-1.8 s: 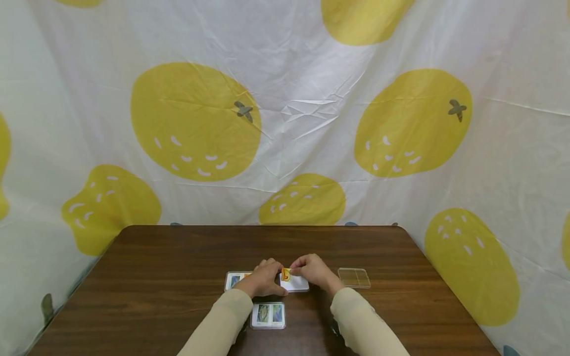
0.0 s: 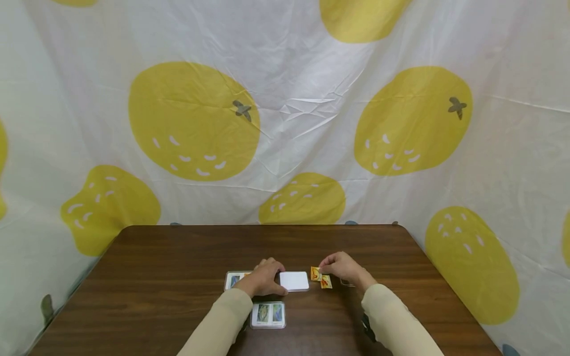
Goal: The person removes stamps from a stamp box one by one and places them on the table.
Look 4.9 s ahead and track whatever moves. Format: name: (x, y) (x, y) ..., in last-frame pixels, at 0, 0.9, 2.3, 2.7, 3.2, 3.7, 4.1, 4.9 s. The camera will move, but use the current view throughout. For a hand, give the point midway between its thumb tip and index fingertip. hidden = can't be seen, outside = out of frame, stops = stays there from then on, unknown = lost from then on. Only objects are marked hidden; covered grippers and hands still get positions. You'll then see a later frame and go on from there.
right hand: (321, 265) (319, 269) (318, 267) (321, 260) (328, 257) (349, 257) (359, 263) (359, 273)

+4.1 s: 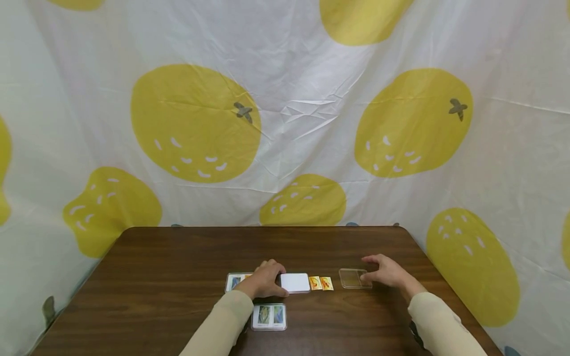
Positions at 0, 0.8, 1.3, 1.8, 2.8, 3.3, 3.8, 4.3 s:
clear plastic lid: (355, 279) (355, 279) (353, 274) (343, 269) (313, 267) (300, 268) (294, 270) (292, 277)
left hand: (290, 279) (289, 278) (289, 278) (287, 273) (298, 264) (294, 265) (287, 266) (286, 272)
right hand: (360, 264) (360, 275) (360, 271) (350, 265) (322, 263) (309, 266) (303, 265) (302, 270)

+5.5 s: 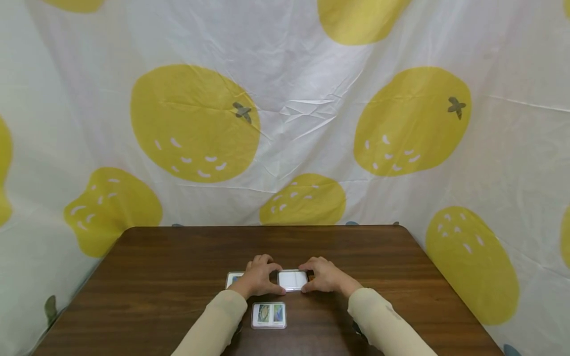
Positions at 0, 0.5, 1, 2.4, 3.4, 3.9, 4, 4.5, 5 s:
left hand: (288, 275) (288, 274) (288, 275) (286, 269) (269, 266) (259, 282) (257, 286) (258, 300) (258, 304)
right hand: (302, 273) (303, 275) (303, 275) (305, 266) (314, 273) (305, 279) (303, 280) (288, 295) (281, 301)

